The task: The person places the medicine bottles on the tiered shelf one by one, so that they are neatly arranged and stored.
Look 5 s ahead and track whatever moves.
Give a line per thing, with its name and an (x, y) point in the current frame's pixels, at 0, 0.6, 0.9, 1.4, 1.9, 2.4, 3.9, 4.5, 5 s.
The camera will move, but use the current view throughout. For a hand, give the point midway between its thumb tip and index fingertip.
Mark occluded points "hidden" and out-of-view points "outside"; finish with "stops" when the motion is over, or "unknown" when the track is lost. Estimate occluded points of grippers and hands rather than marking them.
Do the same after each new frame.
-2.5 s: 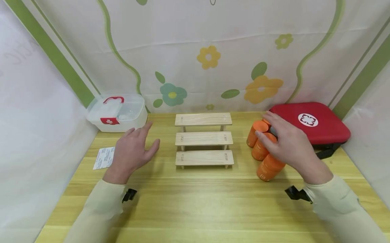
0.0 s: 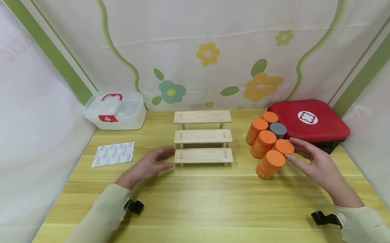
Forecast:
orange medicine bottle: (282, 148) (282, 148) (282, 148) (282, 149) (285, 147) (288, 143) (288, 129) (272, 124) (262, 121)
right hand: (291, 150) (288, 152) (288, 152) (288, 152) (292, 150) (297, 144) (299, 127) (283, 124) (271, 121)

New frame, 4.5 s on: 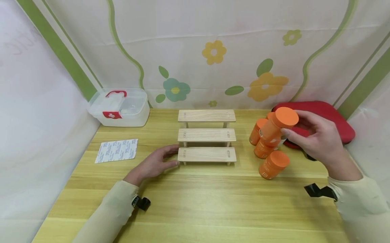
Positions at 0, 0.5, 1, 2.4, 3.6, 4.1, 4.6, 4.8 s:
orange medicine bottle: (278, 124) (268, 121) (257, 117) (228, 109) (208, 104) (199, 103) (190, 101) (189, 102)
right hand: (288, 125) (277, 121) (265, 117) (233, 107) (212, 100) (201, 98) (192, 95) (191, 96)

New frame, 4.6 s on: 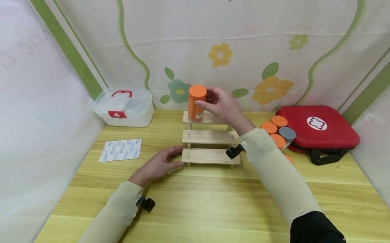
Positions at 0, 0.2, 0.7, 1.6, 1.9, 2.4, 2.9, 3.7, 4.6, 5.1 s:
right hand: (198, 97) (197, 98) (193, 99) (201, 99) (208, 100) (219, 103) (233, 107) (252, 116) (271, 129) (282, 137)

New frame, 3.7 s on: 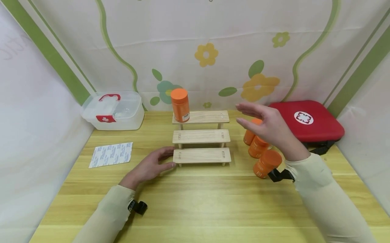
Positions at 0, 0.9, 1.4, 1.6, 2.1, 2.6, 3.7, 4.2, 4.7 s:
right hand: (238, 114) (257, 126) (268, 133) (272, 137) (280, 147) (277, 158) (274, 163) stops

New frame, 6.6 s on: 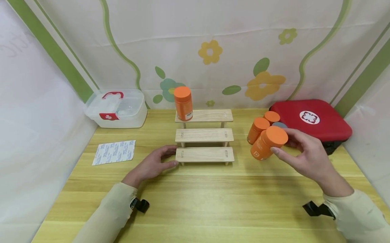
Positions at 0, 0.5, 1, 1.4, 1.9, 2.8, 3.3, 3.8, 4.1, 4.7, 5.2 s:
orange medicine bottle: (269, 143) (266, 138) (265, 131) (260, 127) (253, 125) (242, 113) (236, 108) (229, 103) (227, 102) (224, 102) (224, 102)
right hand: (278, 144) (275, 137) (273, 131) (267, 126) (259, 123) (248, 111) (241, 104) (233, 99) (230, 98) (227, 97) (227, 99)

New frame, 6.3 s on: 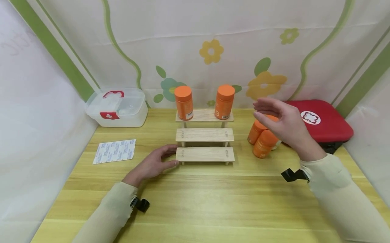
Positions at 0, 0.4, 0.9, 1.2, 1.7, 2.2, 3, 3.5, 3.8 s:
right hand: (256, 109) (268, 117) (280, 129) (286, 136) (285, 143) (278, 143) (270, 142) stops

